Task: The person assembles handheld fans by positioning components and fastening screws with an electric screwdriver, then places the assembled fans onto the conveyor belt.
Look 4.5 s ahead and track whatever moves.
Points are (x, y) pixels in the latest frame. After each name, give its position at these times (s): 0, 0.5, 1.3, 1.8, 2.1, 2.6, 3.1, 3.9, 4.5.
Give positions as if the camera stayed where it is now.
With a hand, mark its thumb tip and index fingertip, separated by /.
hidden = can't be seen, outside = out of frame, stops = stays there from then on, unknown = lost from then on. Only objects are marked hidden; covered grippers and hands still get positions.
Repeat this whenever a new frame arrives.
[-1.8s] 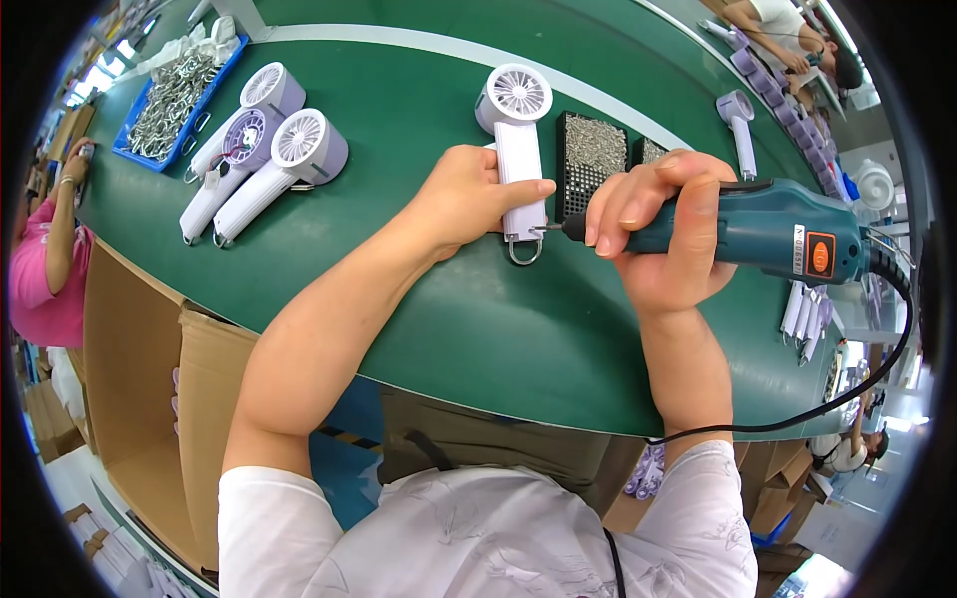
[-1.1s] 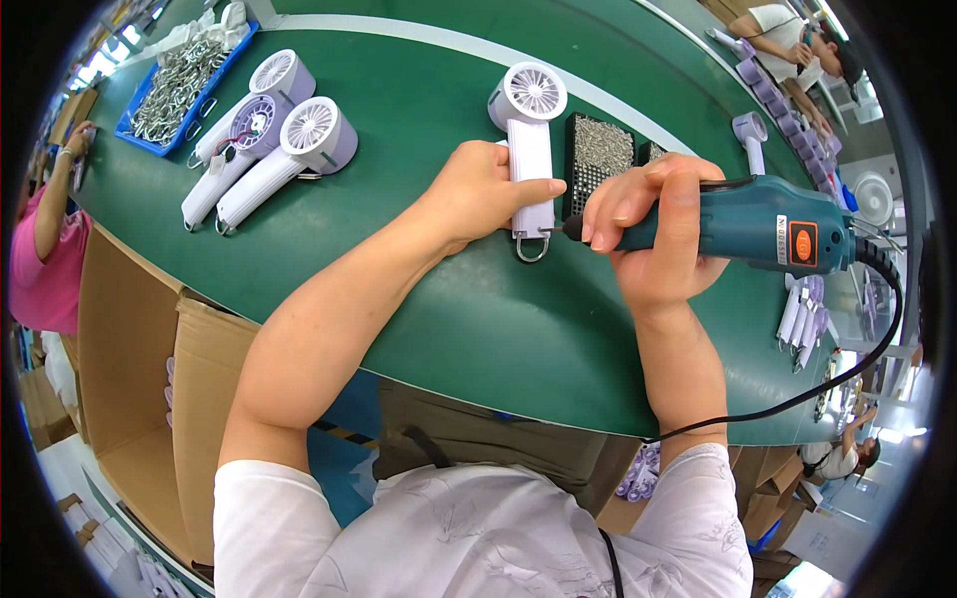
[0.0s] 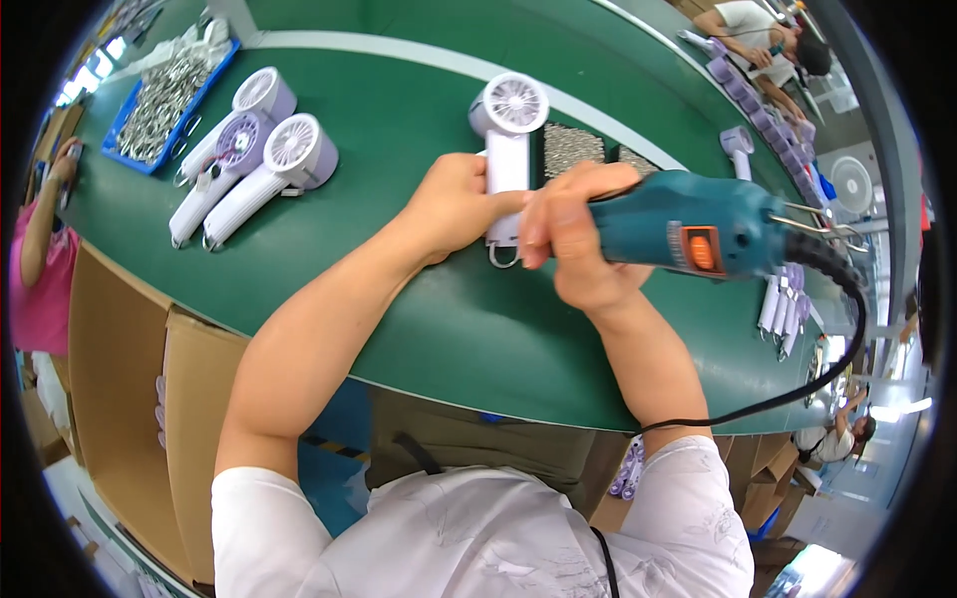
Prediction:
teal electric screwdriver: (658, 224) (738, 275) (750, 184) (703, 154) (694, 154) (679, 130) (688, 129) (692, 154) (764, 247)
white and lilac handheld fan: (508, 158) (502, 174) (488, 294) (538, 323) (542, 324) (553, 319) (548, 328) (557, 330) (556, 324)
left hand: (531, 201)/(521, 192) (530, 208)/(522, 202) (491, 345)/(457, 290) (530, 348)/(499, 307) (544, 316)/(563, 231) (554, 300)/(560, 231) (551, 303)/(595, 255) (545, 314)/(578, 253) (545, 309)/(572, 246)
right hand: (551, 206)/(560, 204) (660, 242)/(649, 220) (706, 145)/(697, 146) (657, 121)/(645, 122) (652, 120)/(637, 117) (619, 103)/(611, 121) (636, 103)/(626, 111) (637, 118)/(630, 123) (746, 208)/(717, 201)

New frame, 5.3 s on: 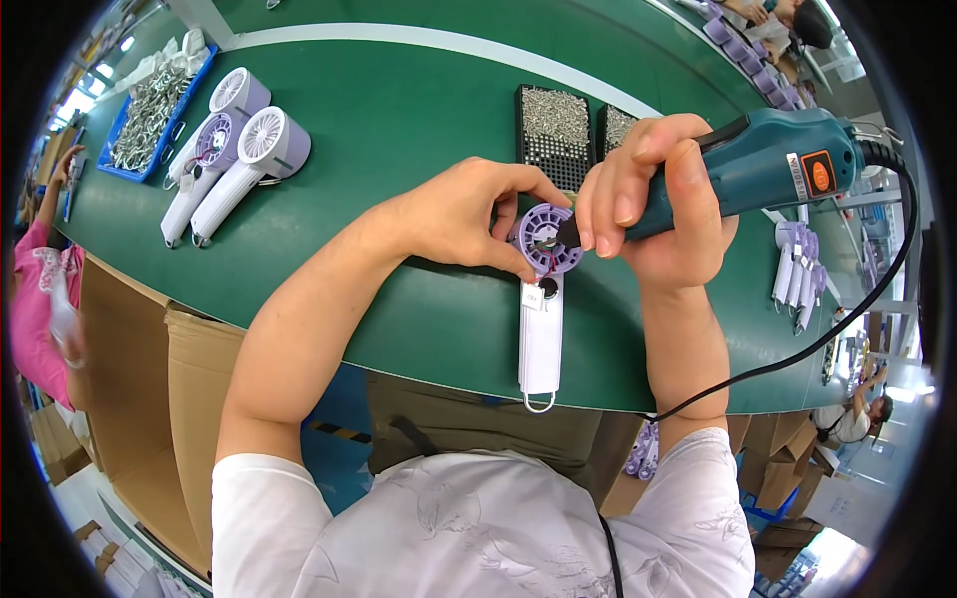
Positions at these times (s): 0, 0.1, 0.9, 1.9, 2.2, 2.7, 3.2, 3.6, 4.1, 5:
teal electric screwdriver: (725, 176) (737, 180) (767, 199) (744, 207) (737, 180) (660, 203) (810, 207) (776, 138) (750, 127) (737, 122)
white and lilac handheld fan: (543, 296) (543, 295) (545, 299) (548, 296) (549, 287) (561, 302) (548, 292) stops
left hand: (528, 279)/(557, 214) (528, 279)/(558, 214) (542, 228)/(552, 217) (525, 272)/(571, 211) (525, 265)/(569, 205) (537, 271)/(567, 230) (525, 267)/(569, 209) stops
right hand: (676, 143)/(643, 146) (690, 145)/(658, 141) (774, 170)/(721, 137) (680, 175)/(653, 166) (637, 157)/(629, 152) (580, 192)/(592, 198) (737, 188)/(693, 170) (745, 100)/(731, 89) (710, 92)/(701, 93) (695, 90)/(688, 102)

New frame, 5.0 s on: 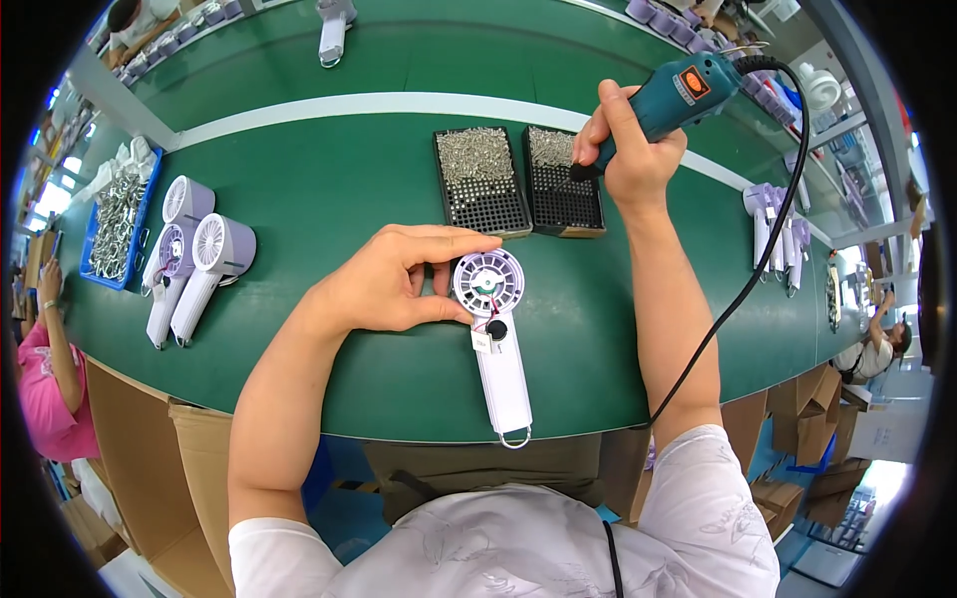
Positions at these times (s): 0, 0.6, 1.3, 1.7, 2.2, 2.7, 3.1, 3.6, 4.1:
teal electric screwdriver: (658, 108) (707, 156) (640, 186) (582, 160) (643, 99) (568, 105) (539, 95) (664, 124) (678, 173)
right hand: (604, 87)/(601, 103) (697, 104)/(653, 90) (565, 168)/(539, 162) (476, 183)/(484, 183) (594, 58)/(563, 63) (499, 90)/(493, 93) (457, 97)/(465, 116) (600, 81)/(569, 85) (609, 164)/(579, 176)

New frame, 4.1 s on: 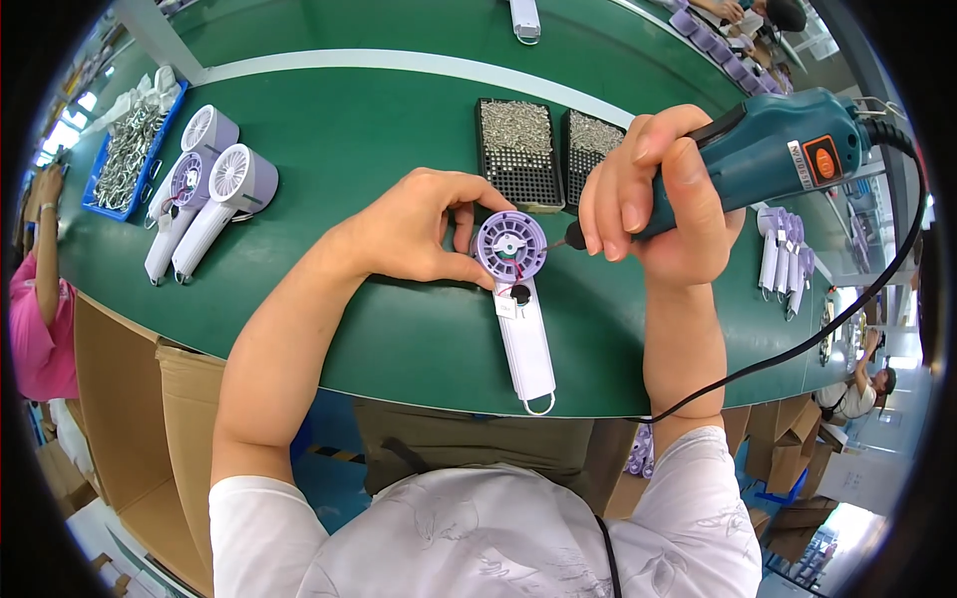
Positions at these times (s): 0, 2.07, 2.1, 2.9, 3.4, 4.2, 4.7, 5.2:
teal electric screwdriver: (733, 164) (705, 317) (714, 310) (687, 203) (666, 264) (660, 267) (654, 238) (672, 220)
white and lilac handheld fan: (519, 302) (707, 260) (716, 255) (759, 248) stops
small metal piece: hidden hidden hidden hidden outside outside outside (176, 157)
left hand: (488, 286)/(513, 220) (518, 269)/(524, 215) (517, 269)/(523, 218) (500, 174)/(493, 167) outside outside outside (123, 168)/(119, 163)
right hand: (674, 145)/(643, 150) (695, 336)/(707, 330) (704, 326)/(715, 321) (691, 216)/(704, 198) (672, 265)/(685, 232) (667, 274)/(680, 237) (659, 256)/(672, 232) (669, 237)/(682, 228)

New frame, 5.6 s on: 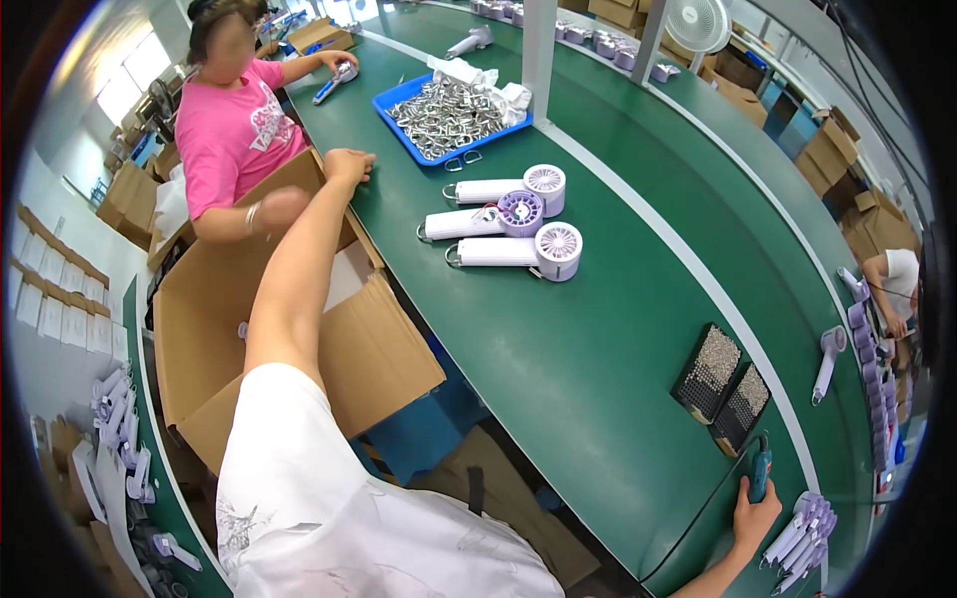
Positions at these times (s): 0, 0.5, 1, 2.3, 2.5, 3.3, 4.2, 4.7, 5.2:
teal electric screwdriver: (760, 475) (745, 469) (723, 482) (822, 490) (817, 424) (784, 383) (779, 378) (776, 416) (766, 412)
white and lilac handheld fan: (827, 363) (827, 363) (834, 380) (668, 305) (677, 321) (680, 335) stops
left hand: (370, 155)/(365, 157) (518, 145)/(514, 140) (840, 389)/(821, 376) (681, 343)/(666, 335) (686, 351)/(669, 348) (686, 366)/(667, 362) stops
right hand: (748, 480)/(759, 478) (739, 476)/(755, 467) (719, 497)/(742, 477) (821, 454)/(820, 443) (810, 387)/(803, 374) (773, 352)/(764, 340) (758, 345)/(754, 339) (763, 384)/(759, 370) (738, 379)/(737, 370)

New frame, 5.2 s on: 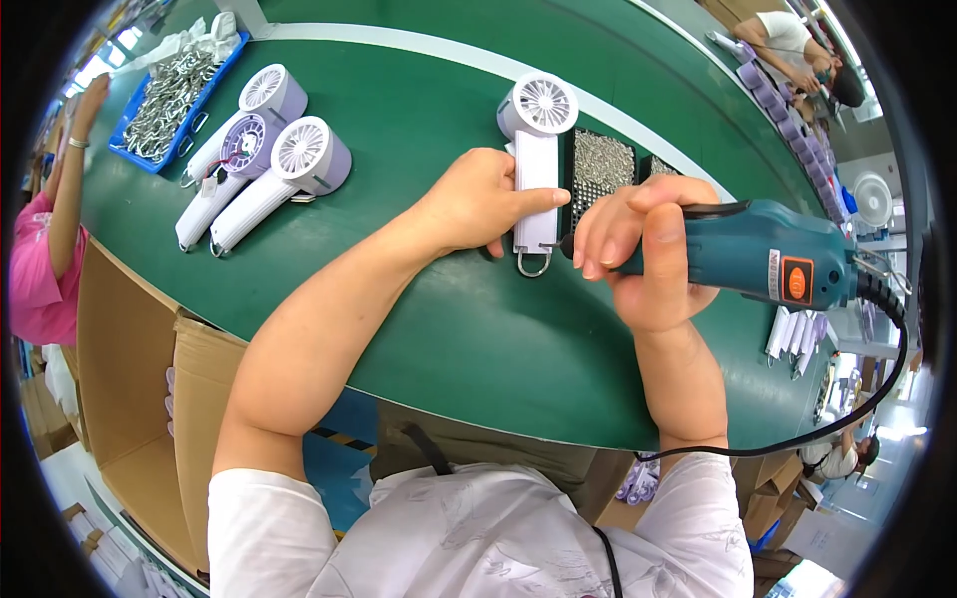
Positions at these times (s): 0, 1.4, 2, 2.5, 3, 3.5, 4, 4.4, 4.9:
teal electric screwdriver: (725, 251) (873, 328) (878, 330) (847, 247) (741, 168) (720, 163) (707, 173) (713, 159) (790, 232)
white and lilac handheld fan: (537, 164) (512, 157) (505, 292) (532, 309) (538, 316) stops
left hand: (565, 197)/(536, 206) (527, 200)/(496, 185) (522, 331)/(476, 320) (510, 298)/(575, 204) (524, 297)/(554, 231) (522, 296)/(550, 230) (526, 297)/(552, 230) (530, 298)/(557, 229) (523, 293)/(554, 229)
right hand: (653, 212)/(645, 197) (899, 317)/(903, 276) (903, 330)/(912, 300) (830, 191)/(817, 187) (687, 128)/(669, 119) (666, 126)/(649, 122) (630, 146)/(626, 154) (644, 125)/(637, 139) (790, 184)/(743, 154)

